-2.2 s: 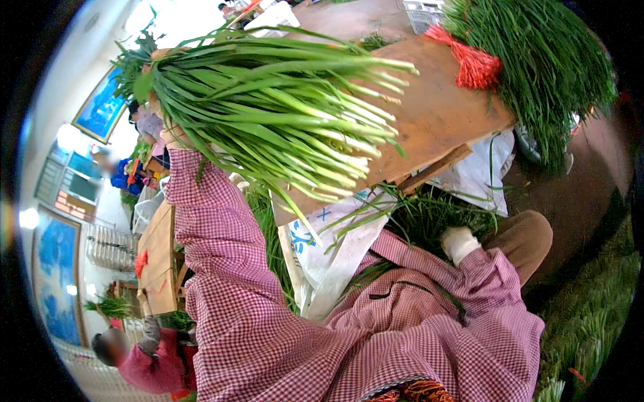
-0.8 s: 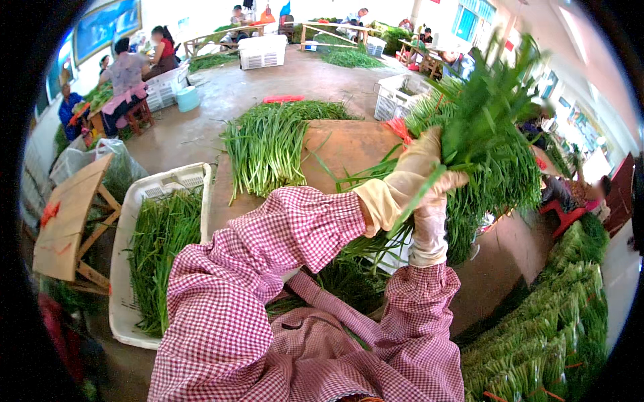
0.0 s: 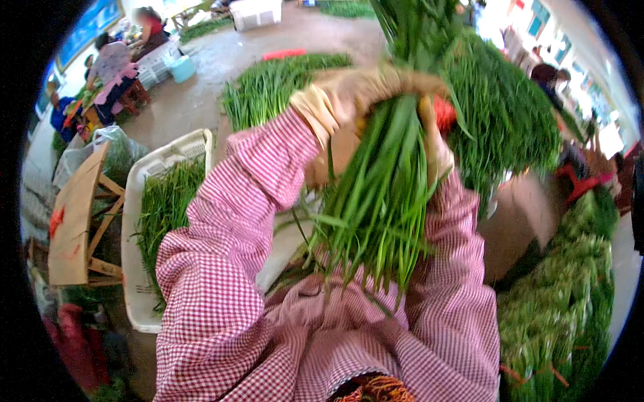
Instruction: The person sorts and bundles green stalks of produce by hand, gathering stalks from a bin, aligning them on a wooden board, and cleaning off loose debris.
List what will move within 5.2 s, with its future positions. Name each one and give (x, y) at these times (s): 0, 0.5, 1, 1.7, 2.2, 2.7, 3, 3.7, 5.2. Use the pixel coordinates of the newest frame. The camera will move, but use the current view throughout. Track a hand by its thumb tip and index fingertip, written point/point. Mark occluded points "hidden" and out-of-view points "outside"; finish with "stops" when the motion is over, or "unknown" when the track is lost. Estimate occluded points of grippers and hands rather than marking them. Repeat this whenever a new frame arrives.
bunch of green chive stalks: (394, 151) (274, 156) (225, 231) (234, 242) (236, 247) (226, 242) (215, 233) (222, 195) (213, 182)
left hand: (424, 90)/(429, 93) (221, 70)/(236, 67) (156, 200)/(163, 184) (165, 229)/(177, 218) (170, 230)/(179, 219) (163, 223)/(167, 209) (132, 215)/(137, 201) (147, 163)/(156, 151) (127, 143)/(136, 129)
right hand: (415, 94)/(382, 85) (370, 181)/(360, 183) (346, 211)/(334, 201) (335, 237)/(327, 235) (301, 275)/(297, 272) (283, 233)/(288, 232) (336, 212)/(333, 218) (281, 206)/(284, 204) (287, 203)/(289, 201)

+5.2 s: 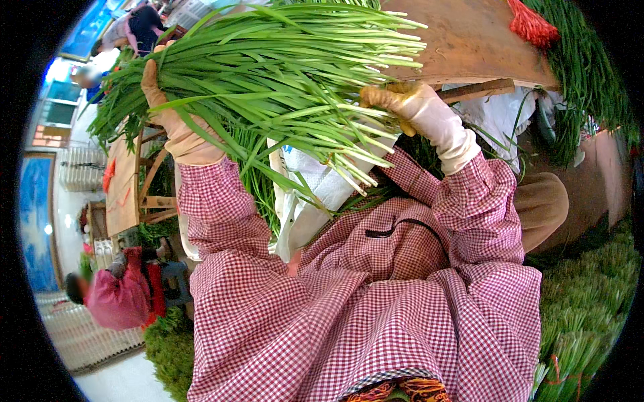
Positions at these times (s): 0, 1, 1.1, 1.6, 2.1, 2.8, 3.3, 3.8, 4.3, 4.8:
bunch of green chive stalks: (267, 82) (276, 77) (272, 80) (267, 72) (262, 68) (268, 66) (278, 60) (245, 69) (249, 56) (259, 57)
left hand: (150, 66)/(159, 48) (145, 64)/(157, 43) (146, 64)/(156, 44) (149, 52)/(162, 36) (147, 54)/(159, 38) (149, 54)/(161, 34) (154, 39)/(172, 21) (134, 60)/(153, 36) (133, 45)/(158, 18) (133, 47)/(154, 19)
right hand: (365, 101)/(368, 101) (368, 94)/(348, 105) (377, 96)/(360, 109) (415, 123)/(399, 123) (446, 110)/(443, 115) (370, 127)/(349, 107) (406, 138)/(388, 120) (470, 146)/(449, 140) (350, 127)/(341, 134) (349, 116)/(340, 136)

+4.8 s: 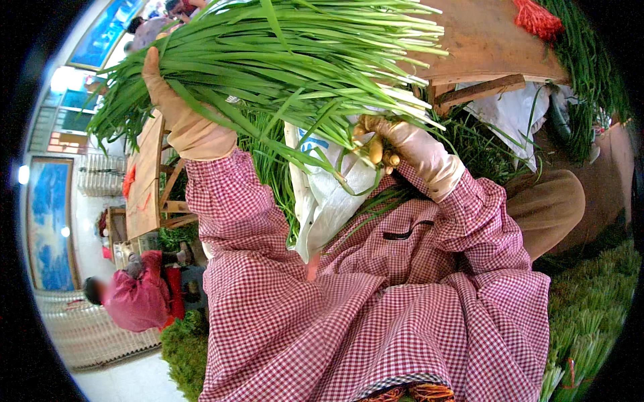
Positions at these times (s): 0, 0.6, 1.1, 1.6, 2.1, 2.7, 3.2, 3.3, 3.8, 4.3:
bunch of green chive stalks: (272, 65) (265, 67) (266, 64) (264, 69) (240, 66) (252, 64) (255, 65) (251, 70) (262, 67) (251, 65)
left hand: (149, 58)/(167, 32) (147, 62)/(164, 37) (154, 53)/(172, 28) (147, 55)/(168, 29) (135, 56)/(161, 31) (141, 52)/(162, 31) (146, 39)/(173, 15) (149, 32)/(183, 9) (151, 21)/outside (134, 30)/(172, 1)
right hand: (361, 119)/(355, 139) (363, 122)/(356, 127) (344, 138)/(351, 130) (384, 133)/(379, 133) (398, 157)/(391, 134) (428, 172)/(435, 172) (360, 136)/(347, 118) (356, 136)/(344, 117) (351, 134)/(345, 122) (402, 152)/(405, 145)

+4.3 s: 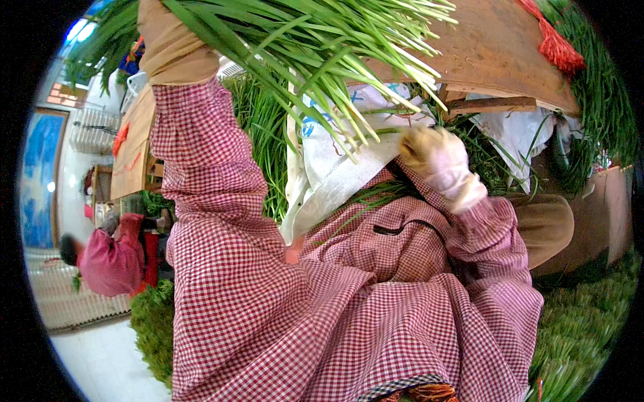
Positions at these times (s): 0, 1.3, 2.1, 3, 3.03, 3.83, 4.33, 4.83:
bunch of green chive stalks: (277, 30) (285, 37) (283, 58) (271, 76) (272, 77) (277, 87) (272, 99) (266, 103)
left hand: outside (149, 8)/outside (135, 36)/(150, 15) (122, 49)/(138, 32) (125, 48)/(141, 30) (139, 40)/(149, 27) (143, 46)/(147, 37) (123, 59)/(129, 47)
right hand: (405, 149)/(409, 143) (436, 98)/(407, 96) (412, 119)/(409, 79) (420, 103)/(398, 93) (423, 103)/(400, 95) (402, 118)/(405, 101) (453, 120)/(440, 125) (472, 107)/(458, 98)

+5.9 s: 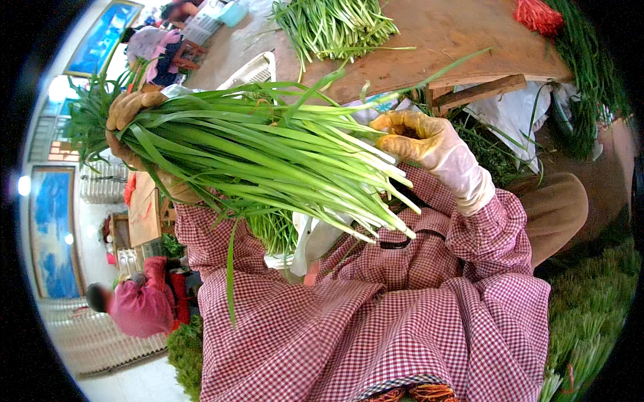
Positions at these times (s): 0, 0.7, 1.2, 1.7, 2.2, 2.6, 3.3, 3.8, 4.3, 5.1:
bunch of green chive stalks: (247, 149) (232, 149) (234, 141) (239, 143) (253, 148) (255, 148) (251, 139) (253, 146) (258, 129) (285, 79)
left hand: (103, 141)/(107, 127) (99, 157)/(103, 140) (107, 128)/(115, 111) (111, 129)/(119, 115) (120, 126)/(124, 115) (118, 130)/(124, 113) (114, 122)/(119, 105) (117, 113)/(122, 97) (139, 92)/(153, 77) (154, 12)/outside
right hand: (389, 138)/(383, 130) (481, 136)/(480, 143) (348, 138)/(341, 138) (356, 140)/(349, 139) (435, 118)/(415, 125) (432, 96)/(411, 103) (385, 162)/(374, 149) (397, 166)/(380, 163) (421, 156)/(410, 128) (477, 89)/(470, 109)

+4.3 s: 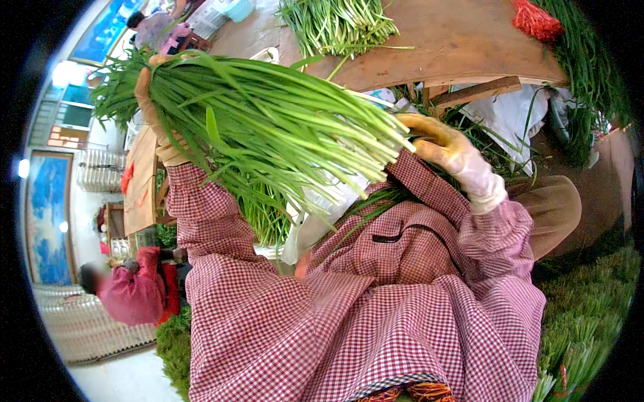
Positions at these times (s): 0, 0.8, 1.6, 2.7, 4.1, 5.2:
bunch of green chive stalks: (257, 119) (282, 72) (275, 57) (252, 70) (402, 34) (448, 13)
left hand: (146, 76)/(160, 63) (168, 1)/outside (162, 6)/outside (144, 31)/(160, 18) outside (388, 25)/(368, 7)
right hand: (413, 149)/(404, 125) (468, 87)/(461, 105) (468, 63)/(416, 53) (471, 97)/(467, 98) (518, 78)/(459, 70) (534, 76)/(530, 71)

